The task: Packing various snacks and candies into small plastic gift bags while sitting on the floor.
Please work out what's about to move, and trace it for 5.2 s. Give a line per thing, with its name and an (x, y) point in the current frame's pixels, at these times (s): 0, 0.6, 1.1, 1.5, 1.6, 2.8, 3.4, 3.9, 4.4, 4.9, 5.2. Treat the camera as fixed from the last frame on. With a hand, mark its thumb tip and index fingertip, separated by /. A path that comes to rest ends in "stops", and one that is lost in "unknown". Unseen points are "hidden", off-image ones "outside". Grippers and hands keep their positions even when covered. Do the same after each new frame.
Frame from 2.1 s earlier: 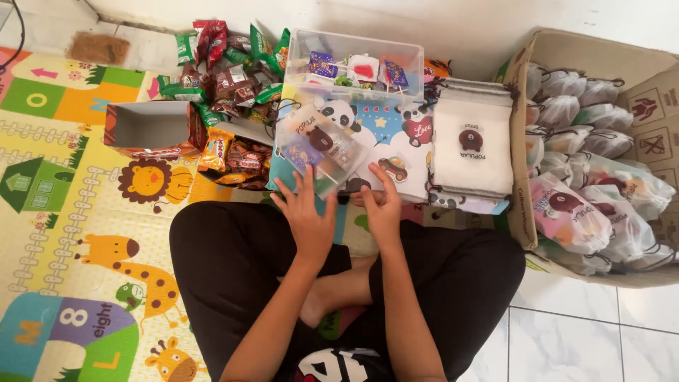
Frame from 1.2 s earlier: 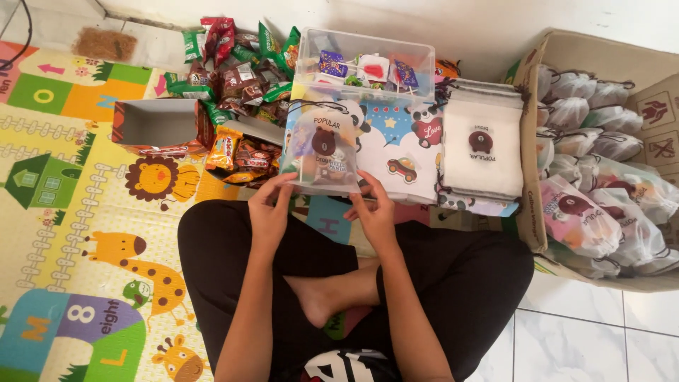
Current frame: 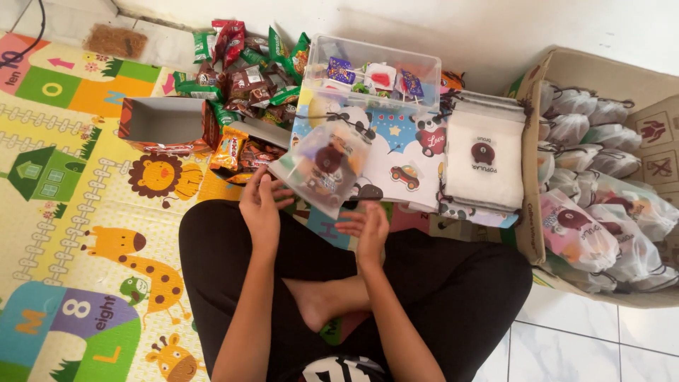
filled frosted bear gift bag: (325, 164) (322, 167) (371, 225) (391, 244) (396, 248) (607, 190) (614, 184) stops
frosted bear drawstring bag: (484, 155) (484, 155) (484, 155) (484, 155) (484, 155) (484, 155) (485, 163) (406, 166) (394, 162) (394, 156) (396, 157)
left hand: (265, 178)/(266, 167) (274, 168)/(288, 185) (340, 194)/(340, 221) (370, 197)/(376, 213) (377, 197)/(384, 217) (383, 154)/(380, 165) (384, 161)/(381, 176) (345, 146)/(357, 146) (370, 172)/(372, 158) (373, 177)/(368, 154) (378, 181)/(377, 149)
right hand: (374, 205)/(362, 205) (335, 215)/(329, 216) (435, 207)/(426, 205) (456, 236)/(459, 262) (468, 241)/(470, 267) (663, 199)/outside (487, 202)/(482, 192) (423, 199)/(409, 187) (373, 208)/(376, 193) (398, 176)/(396, 164) (386, 151)/(394, 134)

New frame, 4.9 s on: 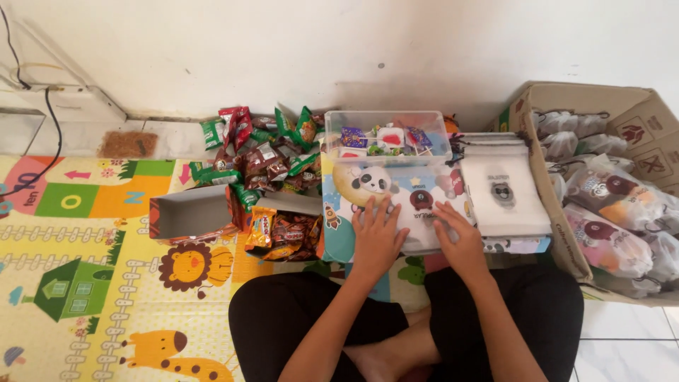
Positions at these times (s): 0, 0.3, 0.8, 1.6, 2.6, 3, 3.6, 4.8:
frosted bear drawstring bag: (421, 204) (423, 204) (423, 202) (406, 216) (417, 206) stops
green snack packet: (247, 196) (247, 196) (247, 196) (247, 196) (244, 192) (231, 183) (251, 174) (519, 191)
left hand: (407, 227)/(398, 206) (413, 230)/(406, 201) (413, 228)/(403, 199) (394, 205)/(388, 181) (248, 194)/(233, 200) (246, 190)/(228, 186) (249, 174)/(243, 174) (434, 262)/(433, 250)
right hand: (434, 223)/(430, 212) (417, 202)/(418, 183) (424, 190)/(433, 169) (409, 206)/(415, 182) (417, 192)/(425, 172) (416, 193)/(424, 174) (416, 192)/(423, 175) (531, 212)/(534, 192)

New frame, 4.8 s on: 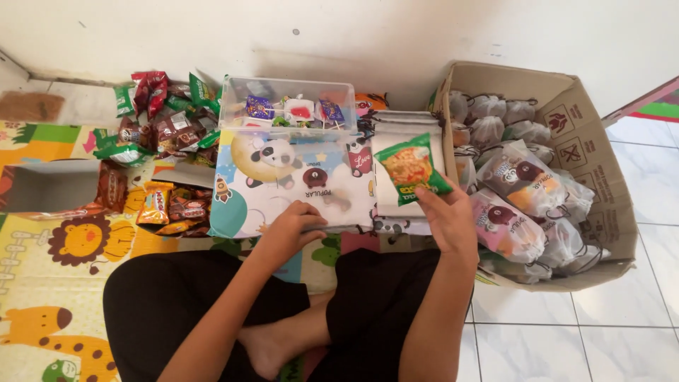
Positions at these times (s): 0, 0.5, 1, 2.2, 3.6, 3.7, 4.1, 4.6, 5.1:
frosted bear drawstring bag: (315, 185) (315, 186) (334, 176) (322, 191) (319, 187) (316, 183) (323, 174) (303, 169) (324, 180)
green snack packet: (412, 170) (409, 184) (381, 229) (315, 185) (310, 173) (307, 169) (317, 155) (313, 165) (323, 161)
left hand: (323, 239)/(324, 227) (320, 236)/(316, 232) (344, 198)/(341, 198) (375, 219)/(373, 219) (284, 207)/(263, 188) (284, 204)/(265, 186) (309, 203)/(286, 174) (243, 185)/(241, 174) (311, 201)/(294, 206)
right hand: (416, 190)/(424, 171) (423, 203)/(424, 189) (398, 237)/(395, 225) (346, 202)/(348, 209) (378, 233)/(377, 232) (380, 235)/(378, 233) (344, 185)/(342, 181) (353, 186)/(351, 181) (351, 191)/(349, 184)

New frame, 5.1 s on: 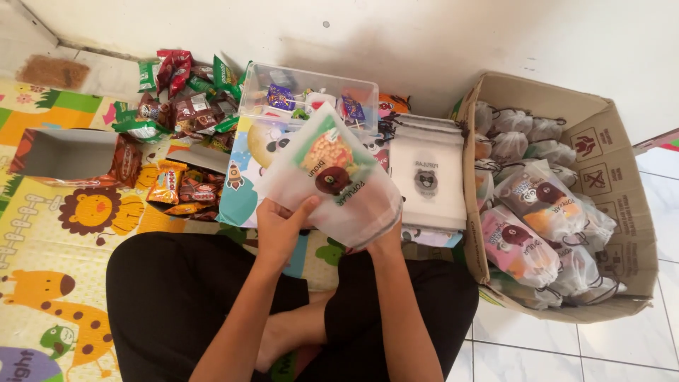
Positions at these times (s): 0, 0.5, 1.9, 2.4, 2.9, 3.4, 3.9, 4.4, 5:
frosted bear drawstring bag: (333, 180) (341, 183) (319, 183) (302, 172) stops
brown Hello Panda snack packet: hidden hidden hidden hidden hidden (180, 117) (161, 118) (268, 190) (279, 206)
left hand: (317, 201)/(300, 204) (338, 203)/(322, 220) (287, 220)/(299, 194) (279, 225)/(276, 188) (164, 135)/(145, 120) (170, 131)/(162, 140) (150, 129)/(149, 128) (246, 193)/(247, 181) (259, 163)/(263, 181)
right hand: (359, 195)/(358, 186) (357, 198)/(356, 187) (355, 210)/(347, 200) (337, 249)/(315, 240) (289, 262)/(277, 256) (284, 262)/(275, 252) (263, 275)/(255, 272) (301, 192)/(306, 185) (318, 194)/(306, 199)

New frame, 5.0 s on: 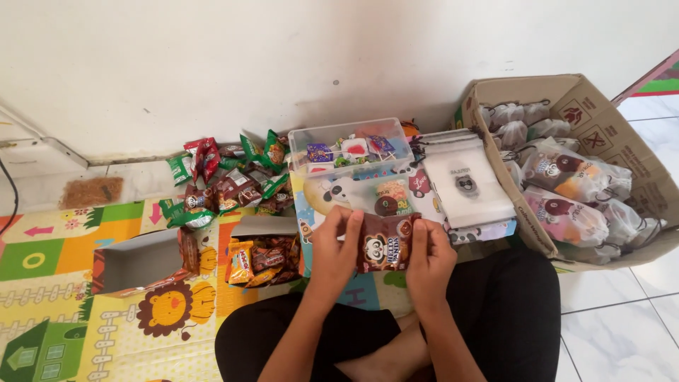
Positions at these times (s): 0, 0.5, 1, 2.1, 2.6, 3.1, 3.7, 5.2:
frosted bear drawstring bag: (386, 204) (386, 204) (386, 204) (379, 204) (383, 200) (380, 198) (391, 214) (402, 211)
green snack packet: (392, 198) (392, 198) (392, 198) (386, 197) (390, 192) (386, 189) (395, 204) (408, 194)
brown Hello Panda snack packet: (386, 243) (391, 264) (391, 231) (407, 272) (422, 240) (406, 238) hidden (387, 201)
left hand: (359, 211)/(361, 226) (393, 240)/(387, 215) (381, 222)/(374, 205) (389, 240)/(386, 237) (413, 245)/(408, 243) (390, 230)/(400, 212) (417, 254)/(427, 231) (446, 261)/(415, 214)
right hand: (419, 222)/(406, 229) (411, 229)/(402, 237) (402, 243)/(401, 243) (412, 267)/(410, 240) (417, 236)/(425, 220) (413, 239)/(417, 239) (418, 247)/(412, 245) (465, 262)/(451, 239)

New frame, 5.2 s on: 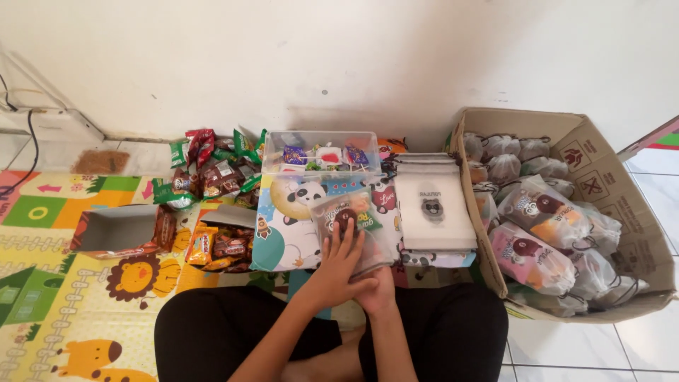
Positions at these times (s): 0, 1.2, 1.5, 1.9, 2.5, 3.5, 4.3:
frosted bear drawstring bag: (351, 228) (344, 234) (339, 232) (334, 226) (335, 234) (336, 239) (333, 230)
green snack packet: (359, 212) (351, 220) (347, 220) hidden hidden hidden (340, 217)
brown Hello Panda snack packet: (338, 215) (329, 220) (323, 220) (318, 212) (320, 216) (318, 220) (322, 214)
left hand: (379, 286)/(362, 233) (317, 276)/(329, 246) (338, 278)/(345, 258) (331, 283)/(338, 265) (331, 283)/(337, 264) (335, 283)/(339, 263) (329, 284)/(330, 250)
right hand: (406, 291)/(401, 265) (360, 278)/(350, 287) (376, 234)/(376, 225) (317, 228)/(329, 198) (318, 226)/(323, 202) (320, 220)/(320, 205) (311, 173)/(311, 160)

